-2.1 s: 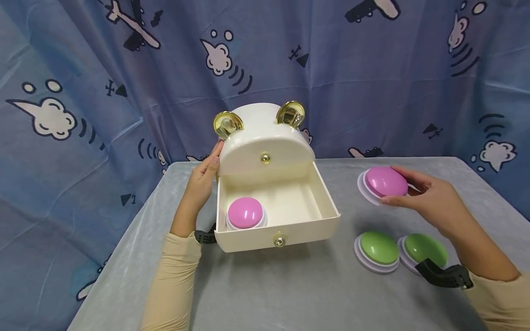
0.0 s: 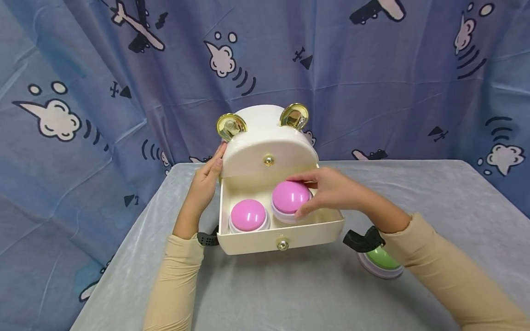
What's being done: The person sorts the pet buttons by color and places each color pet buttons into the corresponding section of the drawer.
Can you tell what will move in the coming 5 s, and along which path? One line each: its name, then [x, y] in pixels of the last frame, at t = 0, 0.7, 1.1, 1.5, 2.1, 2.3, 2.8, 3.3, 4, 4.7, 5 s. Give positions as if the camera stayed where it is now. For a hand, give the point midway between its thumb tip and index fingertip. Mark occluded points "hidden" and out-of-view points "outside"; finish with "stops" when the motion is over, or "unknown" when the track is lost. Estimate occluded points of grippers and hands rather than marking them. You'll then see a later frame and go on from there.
pink pet button: [291, 200] [287, 208] stops
right hand: [299, 199] [296, 208] [297, 209] [300, 210] [304, 199] [309, 196] [317, 214] [312, 237] [299, 262] [287, 250] [286, 248]

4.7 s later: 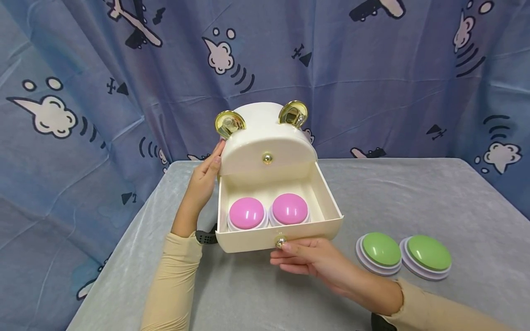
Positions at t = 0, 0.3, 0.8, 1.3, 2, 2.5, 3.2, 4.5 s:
cream rectangular drawer with gold knob: [277, 214] [278, 214] [278, 210] [275, 200] [273, 193] [271, 187] [268, 183] [269, 180]
right hand: [286, 248] [284, 246] [285, 238] [283, 222] [281, 209] [278, 198] [274, 186] [277, 216]

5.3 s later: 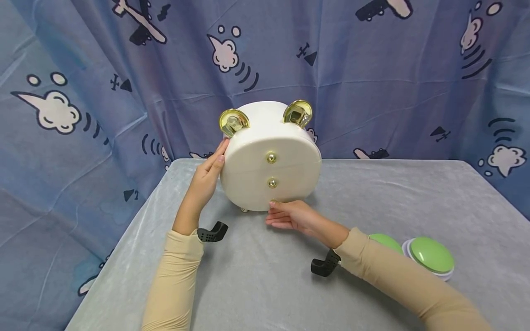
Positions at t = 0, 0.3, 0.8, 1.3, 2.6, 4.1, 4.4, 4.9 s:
cream curved drawer with gold knob: [272, 200] [273, 200] [273, 202] [276, 211] [279, 226] [280, 230] stops
right hand: [278, 208] [279, 203] [279, 206] [284, 226] [287, 259] [352, 250] [366, 237] [391, 227]

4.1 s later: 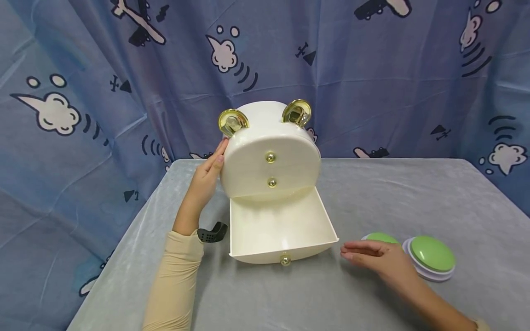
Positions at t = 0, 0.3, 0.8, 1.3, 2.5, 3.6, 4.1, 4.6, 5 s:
green pet button: [380, 241] [380, 241] [380, 241] [380, 241] [393, 253] [389, 229] [361, 221] [335, 218] [311, 217]
right hand: [352, 250] [366, 237] [391, 226] [391, 229] [386, 246] [382, 219] [352, 208] [331, 207] [311, 209]

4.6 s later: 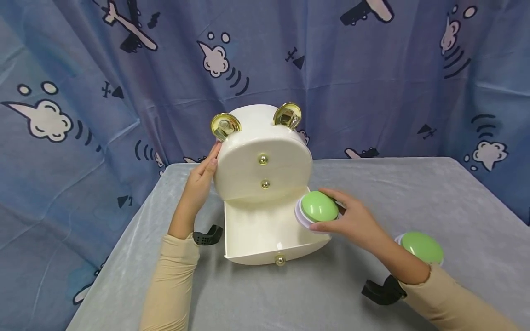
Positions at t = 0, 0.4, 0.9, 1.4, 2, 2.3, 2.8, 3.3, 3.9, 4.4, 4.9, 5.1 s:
green pet button: [317, 211] [298, 211] [279, 217] [268, 218] [268, 215] stops
right hand: [322, 205] [304, 208] [285, 214] [276, 214] [276, 213] [276, 212] [280, 213] [275, 208] [283, 209] [314, 199] [350, 205] [363, 206]

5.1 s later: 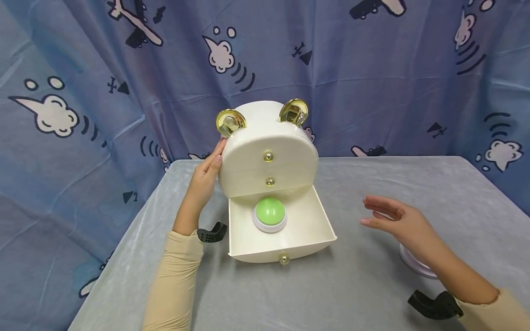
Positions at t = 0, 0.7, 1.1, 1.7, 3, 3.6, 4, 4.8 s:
green pet button: [418, 262] [418, 262] [418, 262] [432, 249] [421, 244] [394, 222] [377, 206] [344, 203]
right hand: [369, 206] [420, 218] [432, 226] [435, 243] [426, 239] [402, 221] [382, 204] [351, 200]

